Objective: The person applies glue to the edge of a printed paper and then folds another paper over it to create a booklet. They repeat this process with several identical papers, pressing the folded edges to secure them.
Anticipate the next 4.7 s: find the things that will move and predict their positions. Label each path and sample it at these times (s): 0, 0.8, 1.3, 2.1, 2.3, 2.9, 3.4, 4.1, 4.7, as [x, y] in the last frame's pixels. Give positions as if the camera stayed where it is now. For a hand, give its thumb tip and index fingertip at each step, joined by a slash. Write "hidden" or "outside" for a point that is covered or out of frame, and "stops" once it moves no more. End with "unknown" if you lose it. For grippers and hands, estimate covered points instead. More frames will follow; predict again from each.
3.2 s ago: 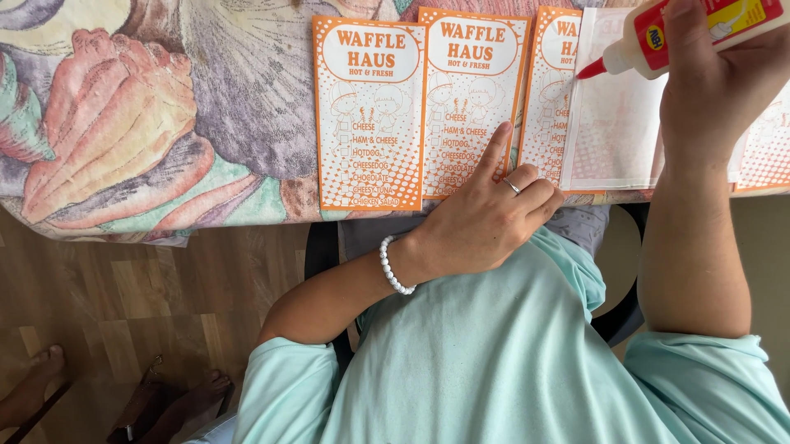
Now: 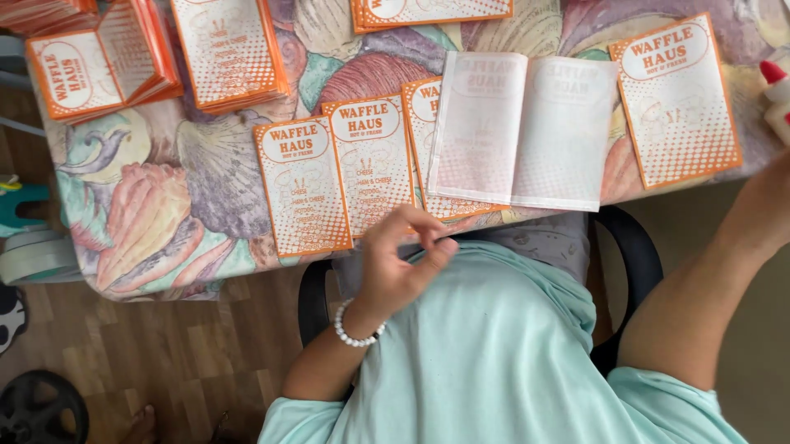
white glue bottle with red tip: [781, 105] [783, 131] [786, 163] stops
orange and white Waffle Haus paper: [521, 131] [596, 162] [571, 242] [535, 226] [559, 240] [572, 243] [528, 256] [559, 197] [495, 149]
left hand: [450, 237]/[438, 228] [350, 283]/[389, 265] [481, 220]/[476, 217] [538, 225]/[530, 215] [560, 240]/[558, 225] [512, 230]/[508, 227] [518, 225]/[515, 222] [480, 195]/[475, 196] [457, 163]/[458, 156]
right hand: [781, 87]/[770, 73] [654, 118]/[629, 104] [708, 184]/[703, 163] [557, 226]/[570, 213] [571, 224]/[586, 228] [661, 210]/[666, 207] [548, 211]/[564, 210] [639, 206]/[676, 80] [469, 195]/[494, 183]

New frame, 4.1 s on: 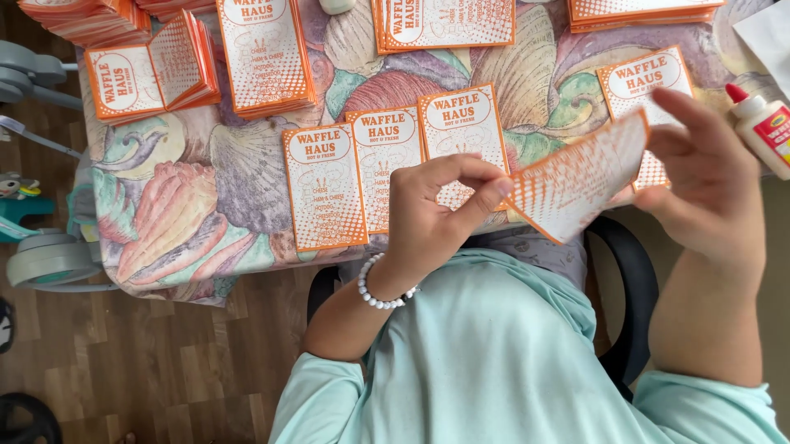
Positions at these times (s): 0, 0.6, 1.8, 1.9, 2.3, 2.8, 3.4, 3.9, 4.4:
orange and white Waffle Haus paper: [578, 179] [519, 144] [522, 144] [523, 144] [511, 151] [511, 149] [511, 152] stops
left hand: [508, 181]/[503, 183] [481, 162]/[482, 156] [490, 205]/[488, 184] [487, 206]/[487, 186] [477, 196]/[486, 197] [480, 200]/[489, 196] [480, 197]/[497, 164] stops
right hand: [643, 199]/[667, 93] [493, 188]/[515, 178] [523, 188]/[518, 181] [546, 180]/[529, 177] [558, 183]/[546, 182] [566, 187]/[538, 182] [557, 181]/[521, 160] [534, 180]/[525, 176] [556, 187]/[530, 187]

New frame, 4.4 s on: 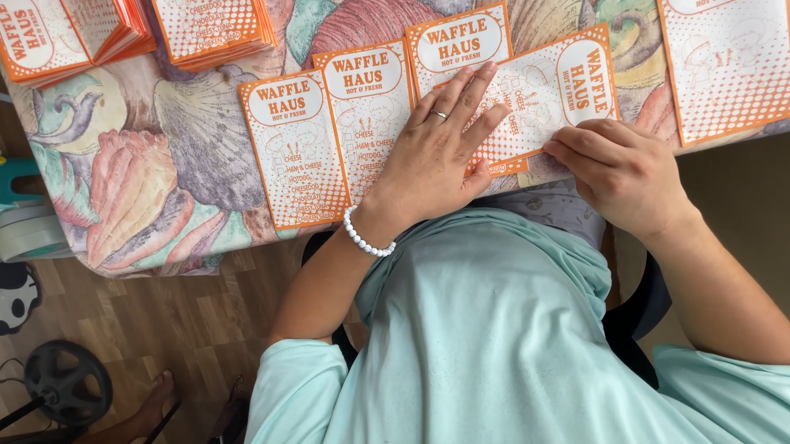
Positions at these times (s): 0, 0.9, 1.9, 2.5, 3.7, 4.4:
left hand: [479, 161]/[505, 109] [498, 162]/[522, 105] [493, 163]/[520, 111] stops
right hand: [581, 144]/[548, 145] [527, 187]/[526, 140] [635, 130]/[604, 130] [642, 129]/[602, 127] [631, 144]/[585, 137] [565, 124]/[566, 64]

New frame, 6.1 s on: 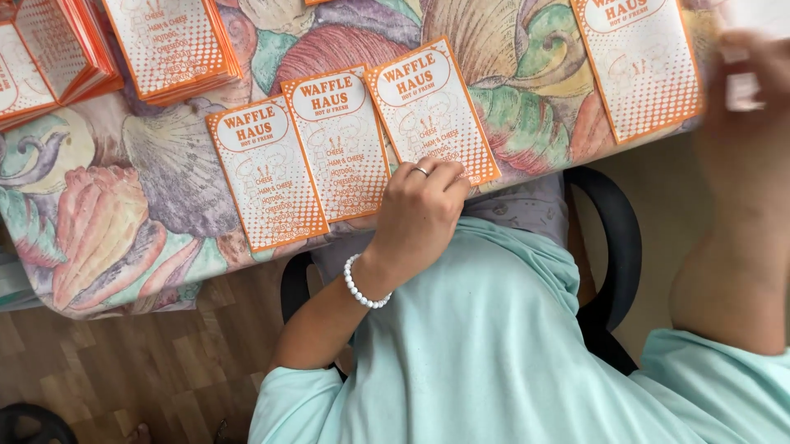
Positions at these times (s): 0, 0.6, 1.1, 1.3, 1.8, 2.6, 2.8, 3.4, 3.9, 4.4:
orange and white Waffle Haus paper: [755, 31] [645, 73] [645, 73] [645, 73] [644, 63] [681, 216] [686, 217] [691, 211] [638, 156] [728, 48]
orange and white Waffle Haus paper: [432, 117] [475, 85] [486, 100] stops
left hand: [457, 184]/[457, 193] [496, 150]/[490, 152] [490, 152]/[482, 159] [491, 160]/[489, 165] [615, 133]/[622, 109] [668, 195]/[657, 199] [673, 198]/[663, 207] [667, 224]/[677, 204] [537, 149]/[512, 167] [449, 157]/[450, 173]
right hand: [721, 58]/[720, 42] [534, 171]/[538, 160] [518, 183]/[516, 179] [624, 149]/[658, 130] [658, 127]/[656, 137] [676, 189]/outside [686, 185]/outside [682, 203]/[687, 208] [733, 110]/[740, 115] [735, 108]/[740, 113]

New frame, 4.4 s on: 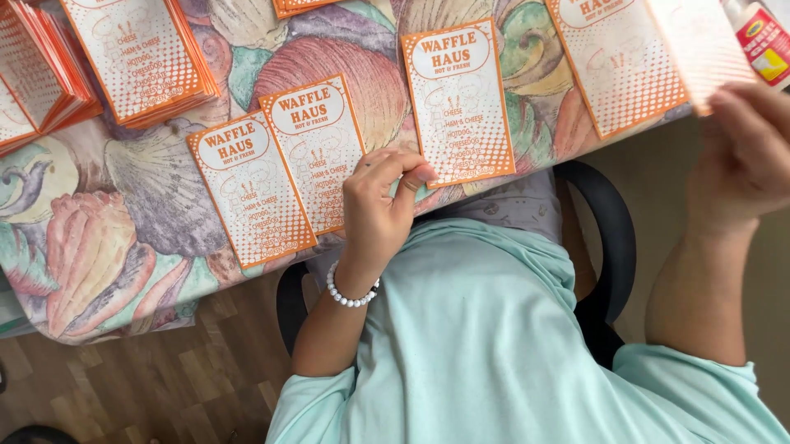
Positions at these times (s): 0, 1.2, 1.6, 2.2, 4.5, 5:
white glue bottle with red tip: [762, 43] [762, 43] [762, 43] [762, 43] hidden [639, 138]
orange and white Waffle Haus paper: [701, 37] [627, 39] stops
left hand: [427, 163]/[430, 178] [492, 177]/[459, 200] [502, 167]/[486, 181] [440, 150]/[430, 135] [430, 235]/[421, 190] [427, 233]/[416, 191]
right hand: [714, 96]/[720, 101] [541, 193]/[540, 200] [571, 167]/[570, 210] [469, 191]/[463, 168] unknown

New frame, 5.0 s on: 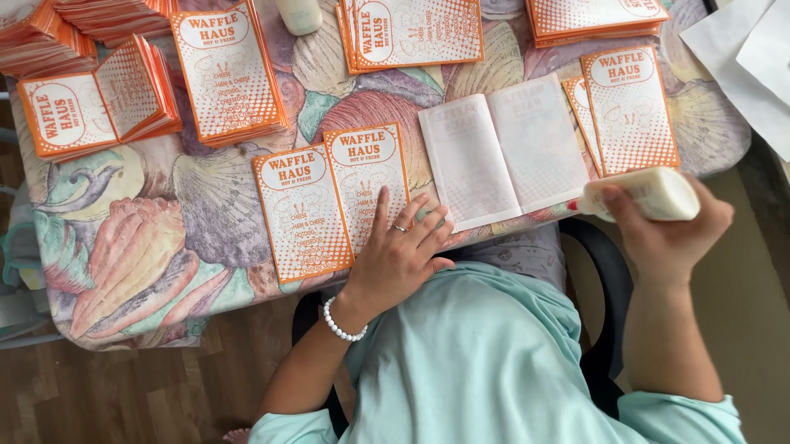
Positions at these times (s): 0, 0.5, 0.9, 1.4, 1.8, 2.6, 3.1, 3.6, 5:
white glue bottle with red tip: [642, 197] [537, 200] [514, 205] [519, 204] [537, 201] [515, 208] [564, 201] [597, 198] [650, 201]
left hand: [457, 264]/[449, 226] [440, 253]/[448, 231] [426, 268]/[451, 234] [424, 267]/[455, 232] [421, 265]/[451, 236] [422, 263]/[453, 232] [423, 264]/[452, 235] [421, 267]/[452, 235] [414, 271]/[451, 239]
right hand: [634, 190]/[704, 194] [514, 190]/[536, 183] [495, 194]/[517, 194] [500, 194]/[527, 194] [519, 191]/[556, 180] [497, 197]/[521, 197] [548, 190]/[597, 186] [580, 177]/[599, 183] [668, 197]/[660, 196]

